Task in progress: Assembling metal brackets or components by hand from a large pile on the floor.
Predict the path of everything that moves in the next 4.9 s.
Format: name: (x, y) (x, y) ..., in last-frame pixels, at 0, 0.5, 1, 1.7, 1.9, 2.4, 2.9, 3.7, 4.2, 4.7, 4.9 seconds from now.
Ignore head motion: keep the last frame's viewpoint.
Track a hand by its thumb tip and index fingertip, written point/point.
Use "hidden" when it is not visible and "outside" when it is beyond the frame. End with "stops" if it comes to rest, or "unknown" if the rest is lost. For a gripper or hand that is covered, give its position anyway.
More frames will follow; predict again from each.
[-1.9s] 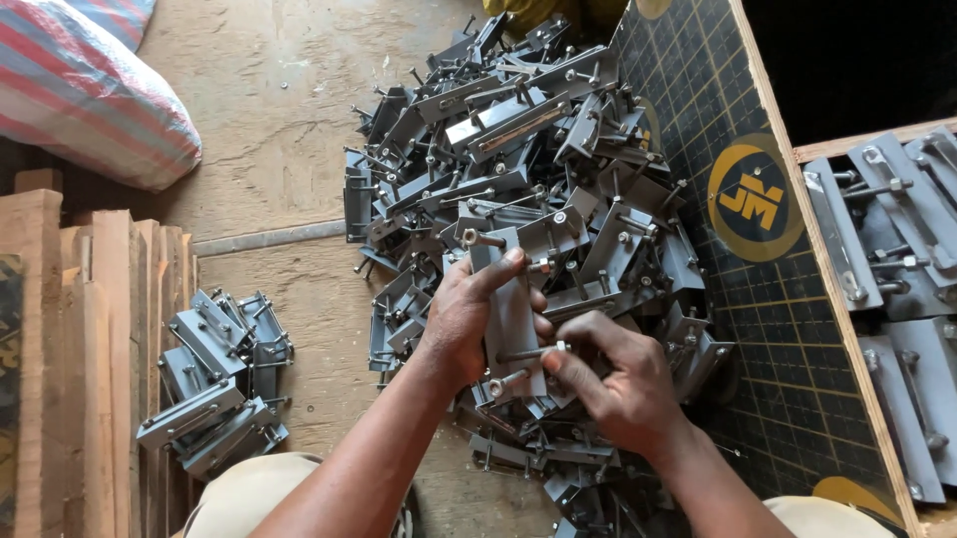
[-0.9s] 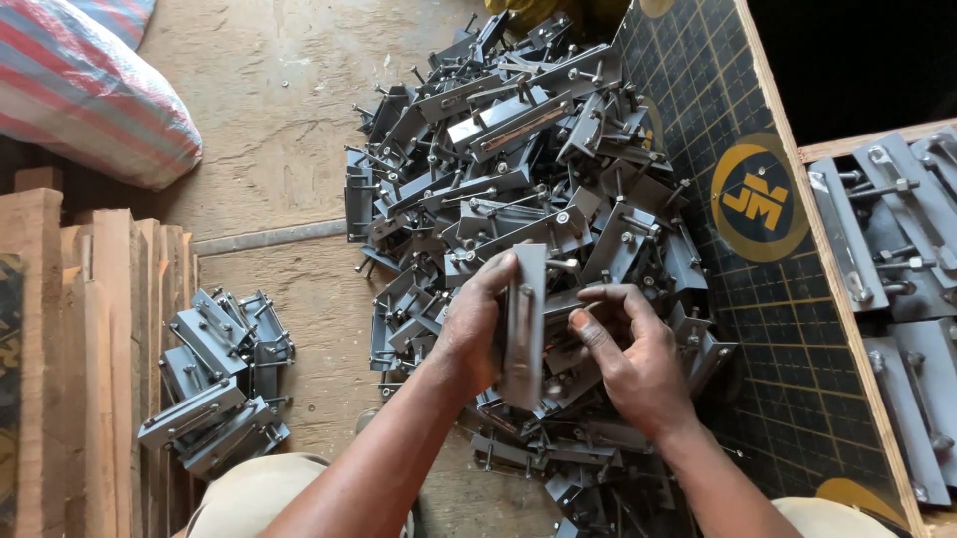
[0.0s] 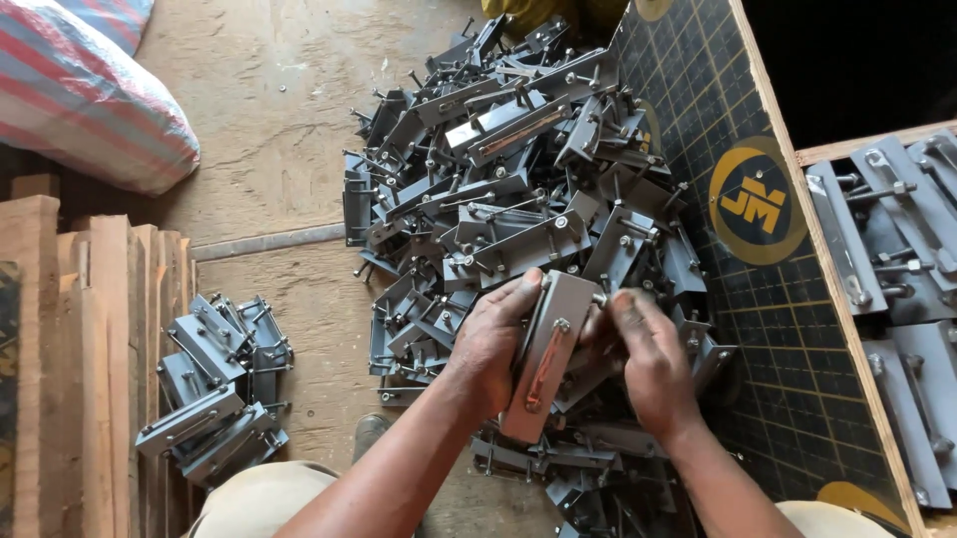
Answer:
grey metal bracket with bolts: (547, 356) (550, 361) (553, 366) (550, 364) (553, 373) (546, 364) (546, 368) (536, 353) (499, 317) stops
left hand: (547, 270)/(562, 283) (554, 271)/(571, 290) (556, 281)/(570, 298) (555, 275)/(572, 293) (557, 284)/(573, 299) (540, 272)/(566, 292) (551, 279)/(568, 300) (529, 266)/(548, 283) (467, 243)/(496, 253) (467, 247)/(491, 256) (463, 246)/(484, 256)
right hand: (620, 290)/(594, 327) (608, 300)/(598, 304) (605, 296)/(589, 314) (617, 299)/(601, 310) (624, 305)/(610, 340) (600, 315)/(599, 303) (611, 298)/(593, 335) (596, 300)/(573, 350) (540, 349)/(546, 395) (544, 361)/(535, 363) (537, 369)/(538, 378)

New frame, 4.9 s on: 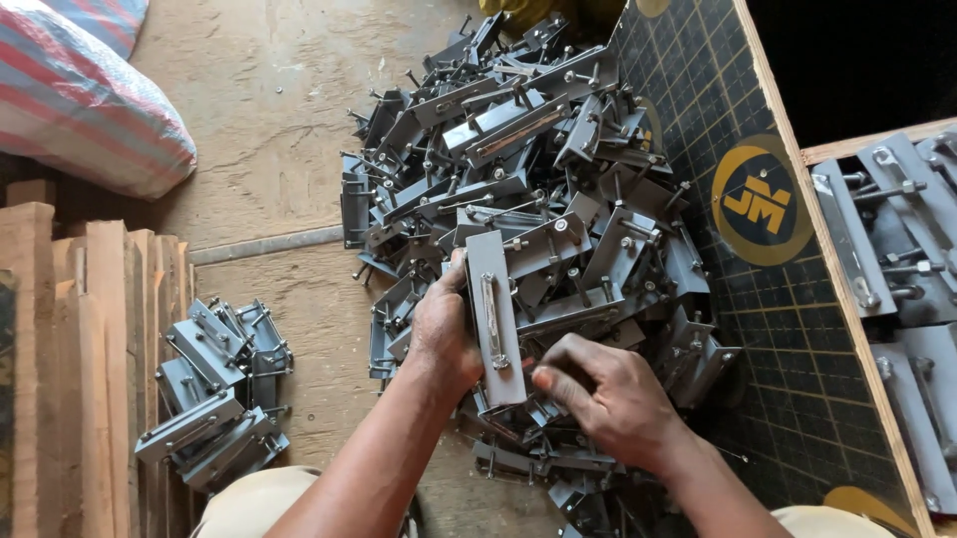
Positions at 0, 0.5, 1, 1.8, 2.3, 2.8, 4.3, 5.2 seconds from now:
grey metal bracket with bolts: (495, 318) (499, 322) (495, 319) (497, 321) (499, 324) (508, 329) (520, 318) (159, 387)
left hand: (462, 249)/(484, 259) (466, 248)/(491, 259) (460, 251)/(488, 261) (461, 252)/(488, 270) (460, 254)/(492, 272) (471, 255)/(506, 277) (547, 314)/(517, 290) (191, 383)/(194, 352)
right hand: (539, 375)/(540, 384) (542, 363)/(544, 397) (545, 395)/(544, 379) (534, 383)/(543, 378) (535, 376)/(540, 381) (538, 360)/(546, 407) (527, 383)/(536, 319) (187, 379)/(195, 375)

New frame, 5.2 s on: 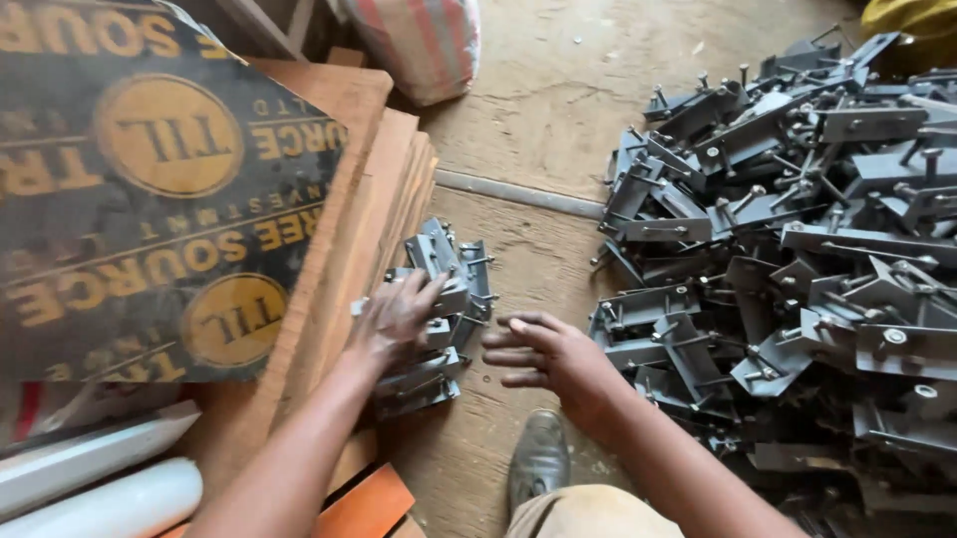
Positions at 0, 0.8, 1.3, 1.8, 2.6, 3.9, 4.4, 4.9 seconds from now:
grey metal bracket with bolts: hidden hidden hidden hidden hidden (839, 440) (880, 411) (895, 413)
left hand: (428, 309)/(442, 280) outside outside outside outside (868, 490)/(819, 441) (875, 402)/(857, 413) (889, 413)/(895, 429)
right hand: (505, 326)/(493, 319) outside/(878, 522) outside outside outside (794, 513)/outside unknown

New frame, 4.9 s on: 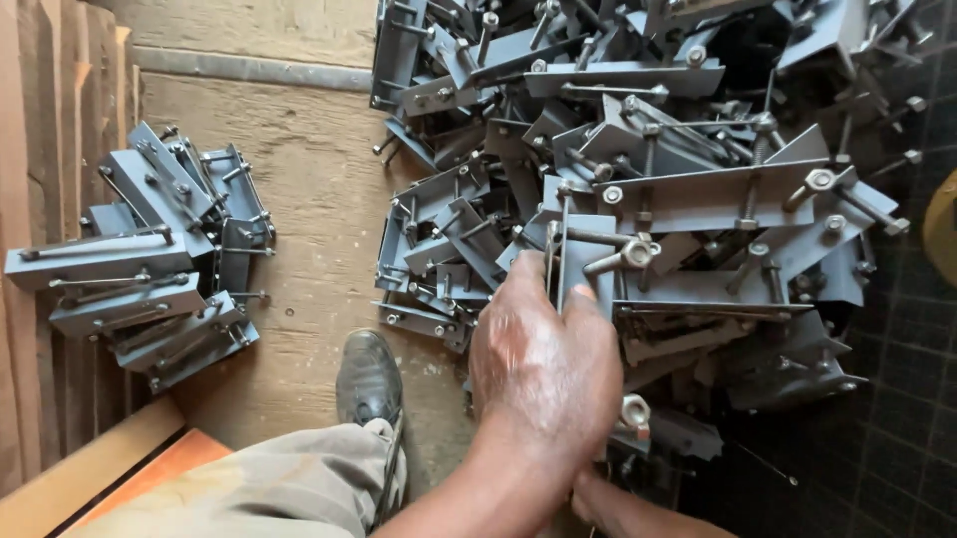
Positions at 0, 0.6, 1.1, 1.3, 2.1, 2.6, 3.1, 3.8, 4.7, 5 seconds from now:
grey metal bracket with bolts: (583, 287) (544, 274) (474, 220) (474, 175) (812, 20) (823, 36) stops
grey metal bracket with bolts: hidden (499, 486) (498, 423) (615, 309) (932, 2) (932, 2) (932, 2) (932, 2) (932, 2) hidden
bunch of grey metal brackets: hidden hidden (668, 458) (668, 458) (668, 458) (665, 439) (655, 442) (688, 457) outside outside
left hand: (574, 289)/(587, 303) (526, 266)/(534, 261) (447, 198)/(437, 176) (451, 137)/(450, 138) (879, 77)/(813, 72) (841, 52)/(800, 70) (853, 6)/(809, 54) (825, 58)/(784, 90) (862, 119)/(797, 150) (901, 119)/(812, 132)
right hand: (549, 491)/(556, 507) (501, 470)/(509, 490) (478, 440)/(477, 430) (604, 368)/(649, 303) (948, 174)/outside (699, 418)/(679, 409) (640, 474)/(646, 459) (742, 474)/(733, 469) outside (951, 119)/outside

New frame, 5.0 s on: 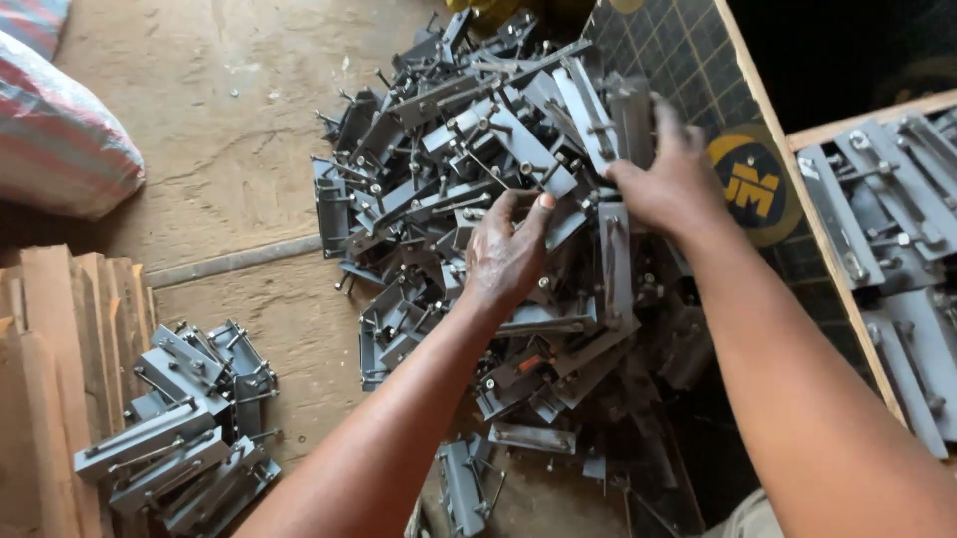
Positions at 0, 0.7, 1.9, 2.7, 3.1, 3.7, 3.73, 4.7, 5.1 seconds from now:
bunch of grey metal brackets: (610, 131) (593, 118) stops
bunch of grey metal brackets: (467, 483) (467, 483) (509, 470) (510, 470) (504, 474) (484, 465) (484, 458) (680, 141) (678, 157)
left hand: (547, 193)/(542, 201) (465, 341)/(450, 350) (488, 450)/(487, 466) (500, 433)/(486, 451) (501, 443)/(484, 466) (468, 423)/(426, 464) (469, 417)/(422, 457) (705, 146)/(618, 66) (703, 165)/(638, 79)
right hand: (604, 173)/(656, 118) (558, 488)/(560, 459) (517, 463)/(512, 471) (504, 434)/(517, 442) (495, 450)/(509, 469) (478, 451)/(490, 458) (479, 448)/(490, 453) (754, 191)/(729, 198) (732, 192)/(711, 231)

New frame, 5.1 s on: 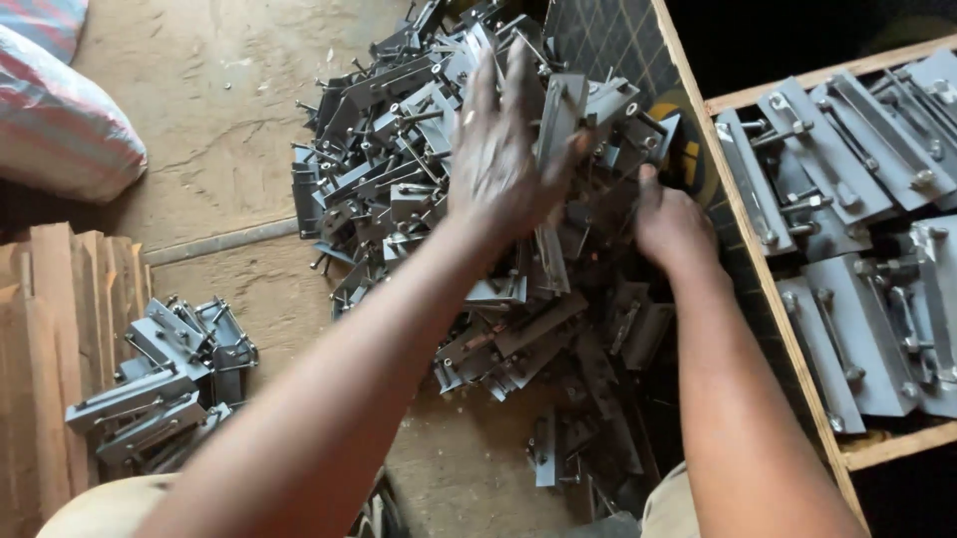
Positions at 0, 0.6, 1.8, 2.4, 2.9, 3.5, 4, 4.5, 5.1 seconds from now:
bunch of grey metal brackets: (591, 127) (585, 160) stops
small bunch of grey metal brackets: (544, 448) (542, 451) (477, 442) (348, 287) (375, 296) (355, 294) (322, 248) (444, 166) (434, 167)
grey metal bracket with bolts: hidden hidden hidden hidden hidden hidden (531, 400) (513, 338) (432, 317)
left hand: (585, 128)/(514, 45) (553, 461)/(526, 453) (481, 443)/(477, 455) (341, 296)/(347, 288) (377, 329)/(376, 316) (362, 300)/(374, 305) (355, 249)/(341, 248) (475, 192)/(423, 175) (426, 236)/(440, 258)
right hand: (647, 161)/(644, 204) (641, 288)/(635, 328) (597, 371)/(616, 384) (612, 423)/(616, 417) (585, 420)/(591, 421) (610, 463)/(620, 467) (521, 411)/(548, 390) (502, 371)/(525, 330) (408, 348)/(432, 303)

